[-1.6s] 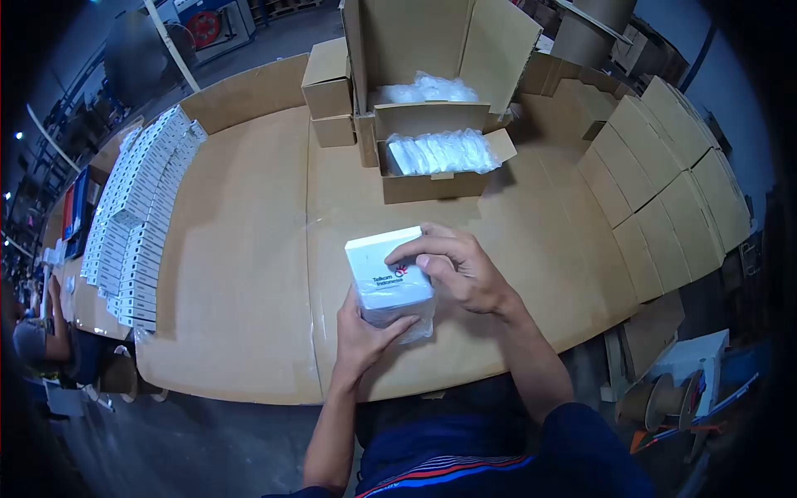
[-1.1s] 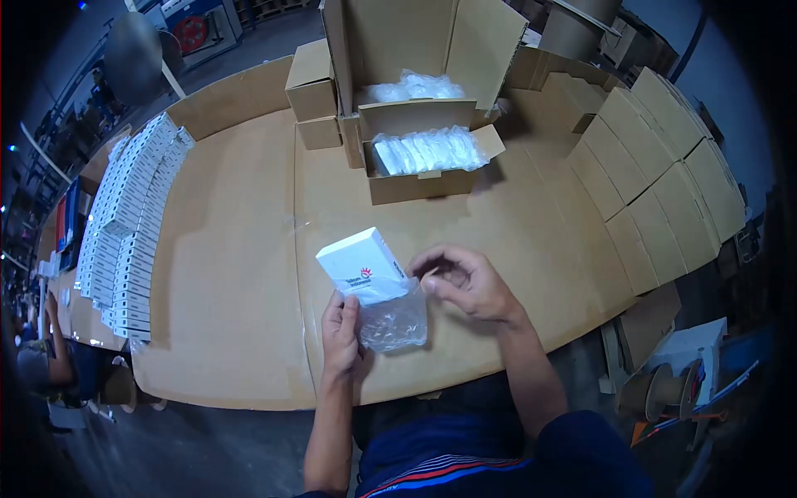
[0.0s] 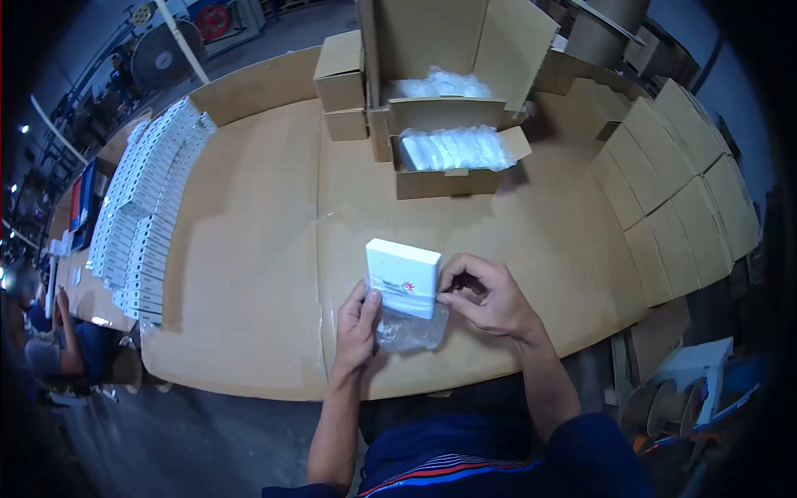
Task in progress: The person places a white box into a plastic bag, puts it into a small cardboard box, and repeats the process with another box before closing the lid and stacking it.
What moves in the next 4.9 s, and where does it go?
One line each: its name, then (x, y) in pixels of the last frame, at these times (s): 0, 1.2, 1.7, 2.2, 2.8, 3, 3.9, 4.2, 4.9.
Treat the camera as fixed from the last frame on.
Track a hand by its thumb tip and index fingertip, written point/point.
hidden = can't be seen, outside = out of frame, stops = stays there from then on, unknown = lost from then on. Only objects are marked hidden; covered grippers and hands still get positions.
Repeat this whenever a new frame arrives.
white box with logo: (402, 279) (427, 295) (434, 298) (438, 303) (436, 288) (447, 232) (400, 151) stops
clear plastic bag: (410, 321) (425, 294) (432, 295) (436, 303) (430, 291) (443, 232) (400, 145) stops
left hand: (373, 290)/(386, 276) (417, 300)/(413, 278) (404, 283)/(419, 283) (397, 283)/(401, 270) (431, 294)/(430, 271) (409, 242)/(397, 208) (382, 193)/(383, 166) (383, 194)/(384, 168) (166, 240)/(152, 224)
right hand: (442, 302)/(444, 285) (440, 311)/(439, 285) (474, 298)/(472, 287) (454, 315)/(454, 291) (467, 299)/(466, 281) (475, 243)/(478, 228) (397, 169)/(401, 158) (407, 189)/(398, 154) (218, 212)/(201, 196)

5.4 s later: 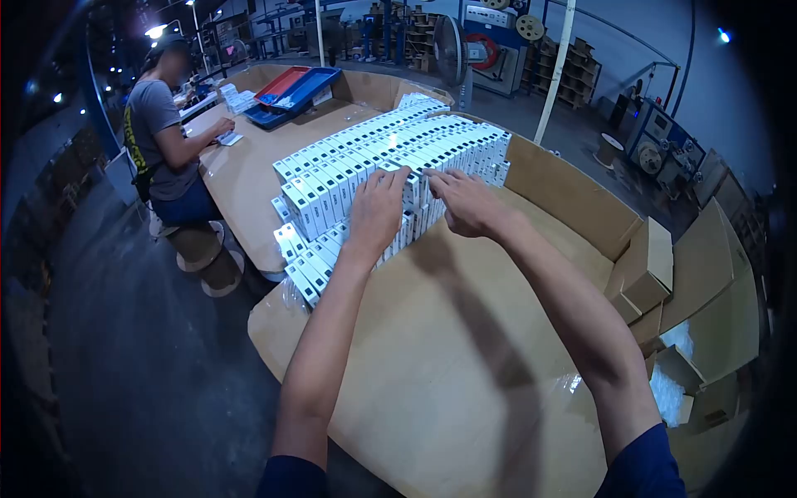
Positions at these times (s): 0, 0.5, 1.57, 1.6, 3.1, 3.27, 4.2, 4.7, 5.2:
white box with logo: (398, 182) (405, 207) (733, 353) (734, 349) (732, 326) (741, 323) (655, 492) outside outside
clear plastic bag: hidden hidden (705, 333) (700, 332) (705, 330) (715, 329) (612, 496) outside outside
left hand: (394, 197)/(407, 172) (394, 218)/(400, 200) (696, 326)/(695, 325) (692, 322)/(690, 322) (709, 291)/(706, 272) (724, 324)/(724, 304) (625, 476)/(619, 478) outside outside
right hand: (452, 212)/(430, 182) (451, 213)/(431, 181) (716, 365)/(713, 358) (717, 360)/(715, 352) (717, 329)/(716, 332) (724, 328)/(723, 328) outside outside outside

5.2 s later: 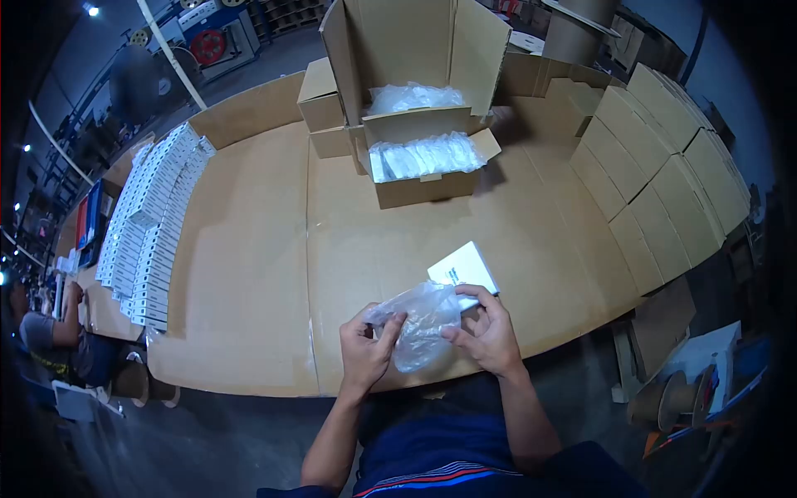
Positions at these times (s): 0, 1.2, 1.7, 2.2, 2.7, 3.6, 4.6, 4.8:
white box with logo: (463, 276) (447, 297) (461, 287) (485, 259) (443, 286) (419, 277) (405, 289) (404, 309)
clear plastic bag: (418, 324) (421, 335) (415, 303) (413, 322) (414, 327) (417, 321) (406, 316) (406, 308)
left hand: (401, 314)/(400, 317) (403, 305)/(398, 304) (416, 329)/(381, 278) (427, 343)/(395, 305) (430, 342)/(402, 304) (389, 308)/(385, 293) (365, 300)/(369, 290) (368, 296)/(373, 290)
right hand: (442, 325)/(449, 294) (435, 334)/(442, 325) (442, 327)/(448, 319) (492, 285)/(522, 245) (466, 291)/(481, 265) (440, 264)/(423, 261) (441, 291)/(436, 286) (440, 291)/(437, 288)

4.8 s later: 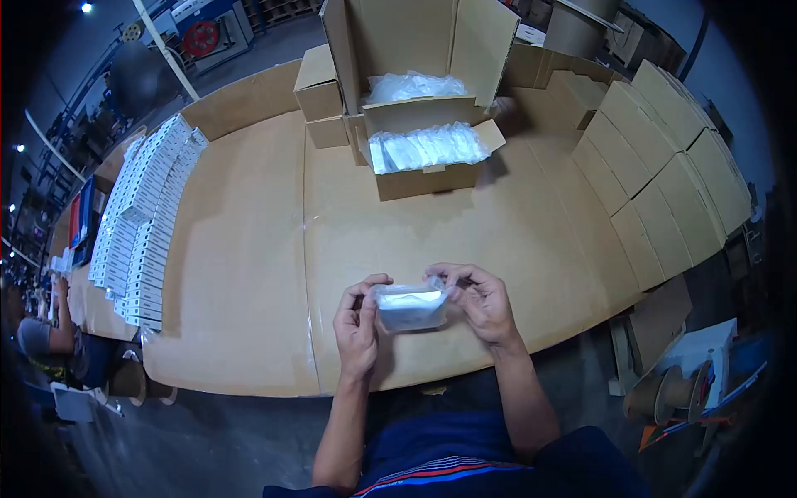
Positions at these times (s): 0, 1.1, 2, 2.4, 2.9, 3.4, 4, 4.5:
white box with logo: (410, 308) (420, 306) (429, 302) (420, 310) (412, 190) (386, 141) (385, 143) (387, 148)
clear plastic bag: (411, 306) (416, 303) (421, 301) (417, 313) (410, 189) (382, 138) (384, 139) (387, 146)
left hand: (371, 294)/(376, 287) (387, 290)/(401, 291) (395, 313)/(388, 290) (413, 322)/(406, 298) (394, 226)/(355, 177) (412, 178)/(366, 140) (400, 170)/(366, 146) (406, 175)/(370, 147)
right hand: (447, 289)/(444, 285) (431, 307)/(424, 286) (441, 308)/(445, 279) (438, 319)/(432, 300) (431, 200)/(435, 188) (390, 157)/(397, 150) (384, 160)/(385, 142) (368, 180)/(384, 143)

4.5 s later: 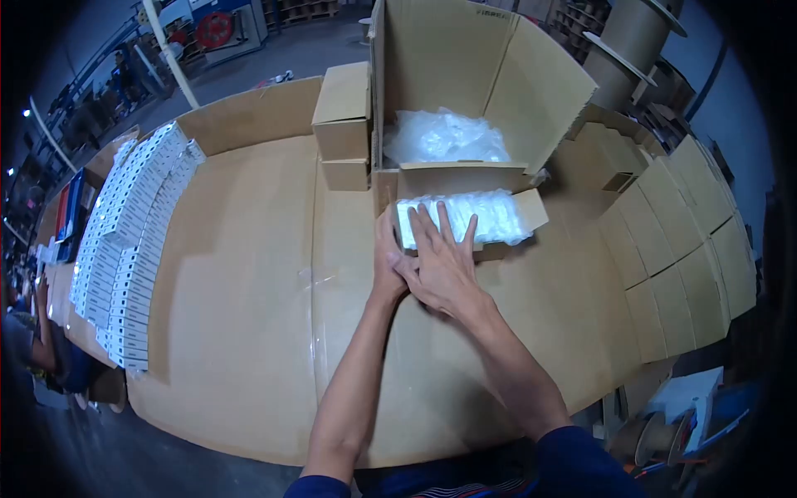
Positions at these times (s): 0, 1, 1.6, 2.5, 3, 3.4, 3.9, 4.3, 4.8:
white box with logo: (405, 224) (416, 335) hidden hidden hidden hidden hidden hidden hidden
clear plastic bag: (405, 224) (416, 335) hidden hidden hidden hidden hidden hidden hidden
white box with logo: (422, 219) (432, 332) hidden hidden hidden hidden hidden hidden hidden
clear plastic bag: (422, 217) (432, 332) hidden hidden hidden hidden hidden hidden hidden
small cardboard box with lid: (461, 224) (490, 337) (488, 340) (479, 339) (488, 352) (492, 350) (494, 350) (492, 350) (493, 338)
left hand: (438, 248)/(397, 206) (444, 364)/(404, 306) (462, 367)/(410, 308) (460, 353)/(415, 306) (439, 358)/(424, 337) (433, 361)/(434, 346) (449, 372)/(462, 356) (445, 375)/(467, 354) (448, 356)/(467, 347)
right hand: (396, 257)/(419, 210) (534, 349)/(534, 316) (493, 364)/(522, 308) (469, 356)/(519, 312) (496, 354)/(526, 324) (478, 379)/(488, 366) (537, 359)/(544, 353) (511, 374)/(522, 346) (488, 349)/(494, 336)

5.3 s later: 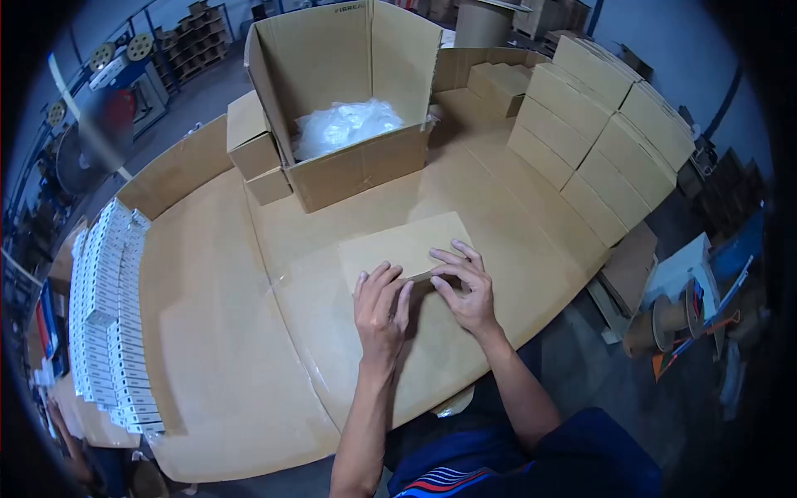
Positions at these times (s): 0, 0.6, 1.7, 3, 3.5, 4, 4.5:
small cardboard box with lid: (406, 253) (406, 255) (423, 229) (583, 85) stops
small cardboard box with lid: (491, 88) (491, 88) (491, 88) (491, 88) (491, 88) (493, 85) (427, 110)
left hand: (407, 285)/(405, 281) (407, 286)/(403, 288) (417, 253)/(389, 236) (564, 72)/(546, 57) (461, 85)/(468, 95) (483, 65)/(474, 61) (464, 97)/(455, 95)
right hand: (435, 281)/(435, 275) (433, 278)/(441, 278) (453, 242)/(454, 203) (610, 93)/(631, 79) (490, 73)/(499, 59) (496, 100)/(515, 81) (470, 122)/(462, 109)

